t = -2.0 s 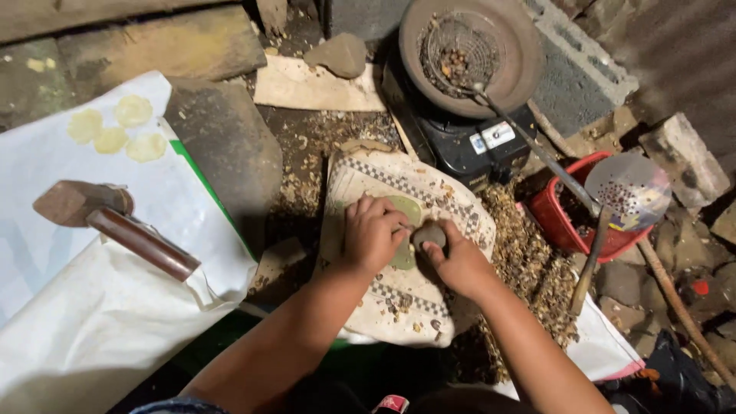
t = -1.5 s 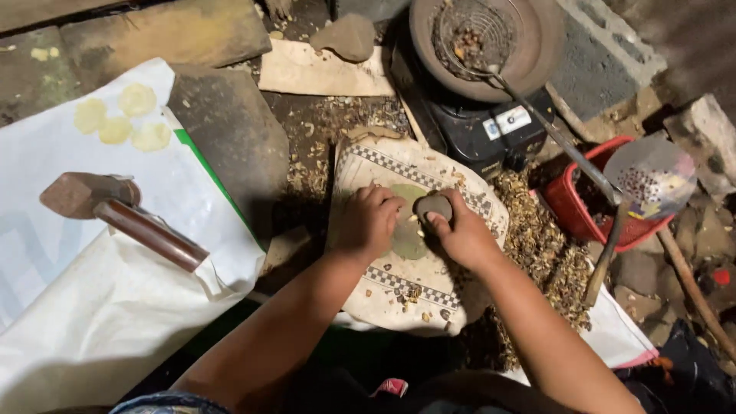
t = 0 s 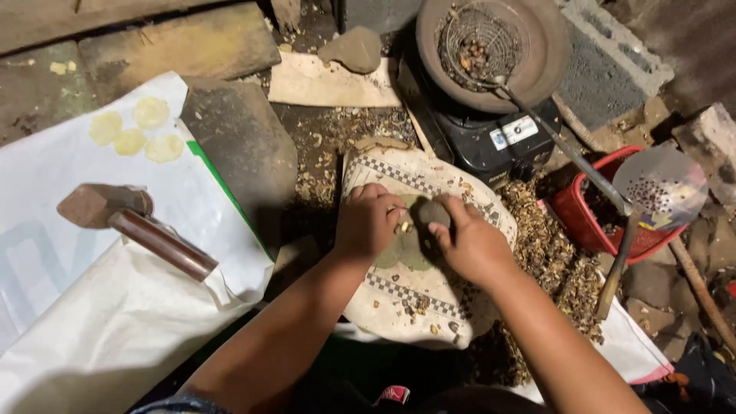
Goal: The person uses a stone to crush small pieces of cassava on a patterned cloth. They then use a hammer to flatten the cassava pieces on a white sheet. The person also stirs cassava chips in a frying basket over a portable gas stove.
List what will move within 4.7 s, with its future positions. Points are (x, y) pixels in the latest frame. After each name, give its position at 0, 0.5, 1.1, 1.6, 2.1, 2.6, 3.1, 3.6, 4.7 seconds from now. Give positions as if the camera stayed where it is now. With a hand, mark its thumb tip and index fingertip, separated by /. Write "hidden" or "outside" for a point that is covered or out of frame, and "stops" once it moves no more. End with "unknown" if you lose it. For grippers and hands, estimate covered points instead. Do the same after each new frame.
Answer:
round dark grey stone: (432, 215) (412, 222) (456, 211) (430, 211) (408, 197) (410, 207) (444, 207) (436, 210) (429, 219)
left hand: (399, 213)/(400, 206) (401, 225)/(400, 209) (419, 215)/(414, 213) (401, 225)/(396, 197) (398, 220)/(389, 208) (395, 217)/(393, 213) (415, 228)/(409, 212) (403, 221)/(401, 216) (403, 220)/(401, 211)
right hand: (434, 230)/(435, 199) (419, 239)/(417, 210) (449, 223)/(459, 197) (426, 223)/(435, 201) (410, 209)/(416, 182) (416, 223)/(419, 200) (440, 225)/(447, 197) (434, 224)/(436, 199) (430, 232)/(431, 202)

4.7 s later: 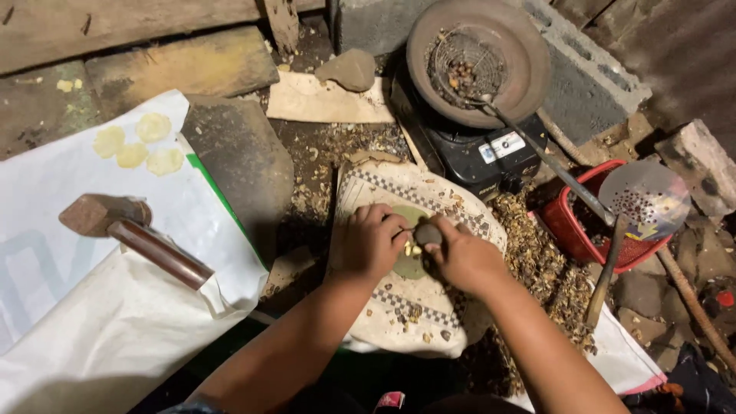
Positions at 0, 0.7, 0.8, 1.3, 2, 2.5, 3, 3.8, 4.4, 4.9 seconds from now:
round dark grey stone: (428, 235) (425, 228) (421, 235) (426, 216) (406, 219) (406, 220) (407, 212) (402, 231) (418, 214) (415, 221)
left hand: (404, 236)/(402, 227) (397, 232)/(394, 225) (403, 236)/(398, 226) (390, 230)/(394, 224) (389, 229)/(390, 216) (384, 224)/(390, 204) (396, 249)/(382, 209) (378, 234)/(382, 230) (392, 232)/(399, 217) (389, 236)/(399, 221)
right hand: (429, 248)/(430, 219) (426, 243)/(433, 219) (425, 250)/(427, 221) (425, 227)/(432, 203) (413, 232)/(416, 203) (409, 233)/(409, 208) (408, 224)/(412, 196) (407, 241)/(406, 217) (418, 230)/(422, 203) (417, 234)/(420, 210)

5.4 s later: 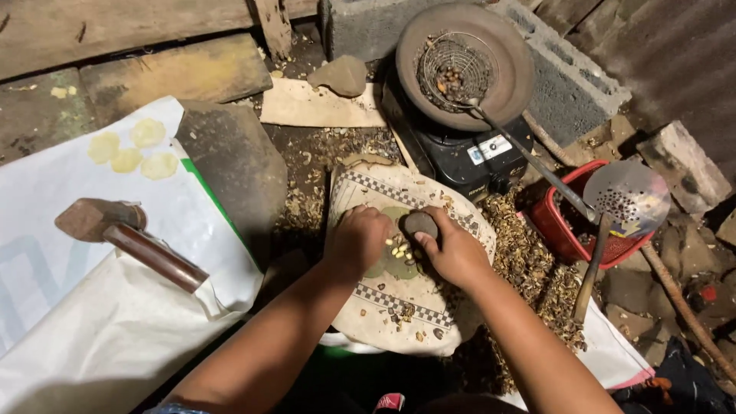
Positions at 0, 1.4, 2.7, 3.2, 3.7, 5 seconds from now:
round dark grey stone: (421, 227) (406, 230) (489, 255) (426, 222) (427, 239) (463, 248)
left hand: (388, 229)/(387, 231) (385, 237)/(379, 225) (419, 269)/(421, 267) (398, 223)/(397, 223) (387, 247)/(391, 232) (383, 289)/(391, 284)
right hand: (418, 238)/(422, 212) (412, 239)/(407, 213) (474, 247)/(475, 228) (422, 234)/(428, 209) (420, 248)/(428, 221) (447, 296)/(444, 292)

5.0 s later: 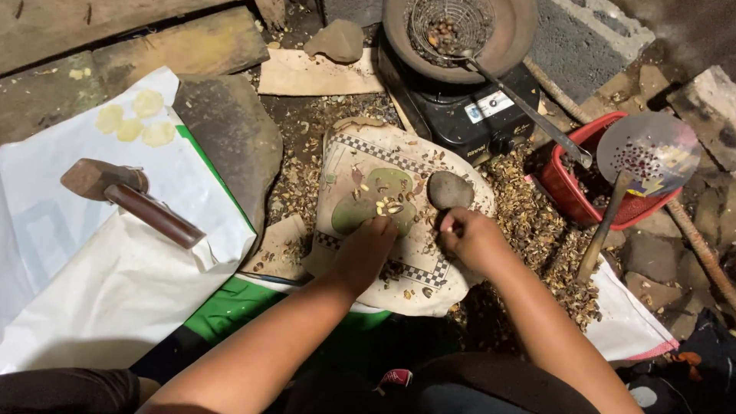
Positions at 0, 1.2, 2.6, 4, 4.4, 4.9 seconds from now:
handful of small pale cassava pieces: (385, 207) (385, 207) (403, 230) (358, 187) (355, 191) (350, 196)
left hand: (383, 240)/(391, 234) (377, 208)/(377, 217) (411, 233)/(412, 228) (362, 183)/(366, 186) (372, 193)/(371, 188) (350, 182)/(359, 177)
right hand: (445, 243)/(443, 240) (423, 222)/(421, 212) (425, 213)/(429, 214) (399, 204)/(404, 200) (394, 197)/(395, 188) (393, 192)/(392, 186)

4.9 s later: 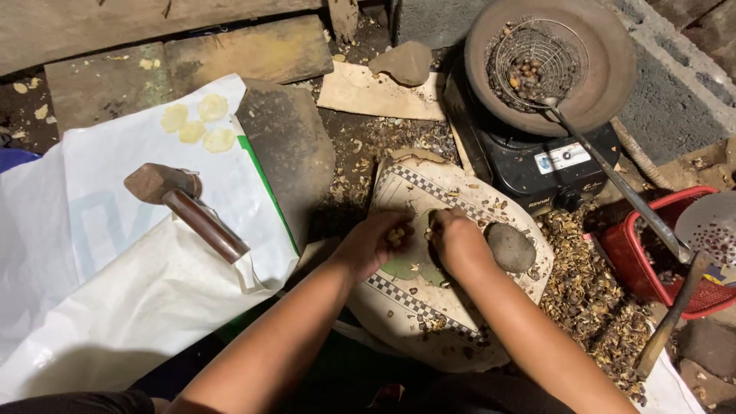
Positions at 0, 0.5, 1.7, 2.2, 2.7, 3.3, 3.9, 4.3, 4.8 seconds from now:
metal hammer with brown handle: (175, 199) (175, 199) (152, 113) (163, 124) (75, 91) (141, 104) (107, 133) (132, 133) (48, 56)
handful of small pale cassava pieces: (396, 236) (393, 212) (184, 158) hidden hidden hidden hidden hidden hidden
left hand: (395, 219)/(405, 214) (406, 194)/(418, 198) (187, 161)/(181, 158) (164, 163)/(161, 157) (174, 158)/(172, 163) (155, 166)/(146, 158) (156, 162)/(152, 163) (155, 163)/(153, 152) (160, 147)/(154, 131)
right hand: (436, 234)/(436, 227) (486, 205)/(482, 189) (203, 141)/(228, 116) (196, 143)/(228, 136) (144, 116)/(175, 130) (185, 131)/(219, 111) (152, 148)/(195, 132) (174, 144)/(199, 141) (129, 87)/(159, 99)

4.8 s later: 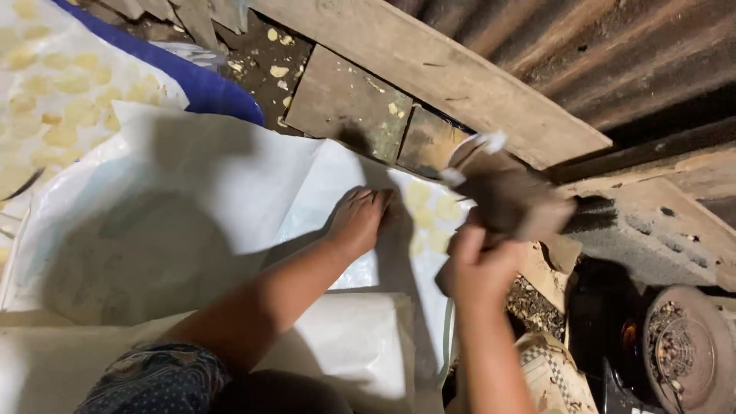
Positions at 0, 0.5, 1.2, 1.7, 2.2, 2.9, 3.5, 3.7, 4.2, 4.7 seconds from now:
metal hammer with brown handle: (504, 219) (436, 208) (482, 220) (415, 235) (463, 222) (424, 248) (415, 230) (508, 201) (417, 222) (388, 224)
left hand: (378, 213)/(385, 199) (351, 239)/(355, 229) (368, 240)/(367, 233) (345, 235)/(349, 224) (358, 238)/(367, 214) (351, 233)/(350, 222) (354, 217)/(355, 214) (354, 213)/(360, 205) (342, 216)/(343, 210) (342, 223)/(346, 202)
right hand: (463, 218)/(468, 237) (416, 222)/(437, 231) (460, 235)/(472, 241) (402, 251)/(421, 253) (439, 235)/(447, 252) (406, 247)/(433, 250) (404, 237)/(419, 245) (468, 201)/(470, 210) (404, 227)/(422, 234) (384, 235)/(395, 244)

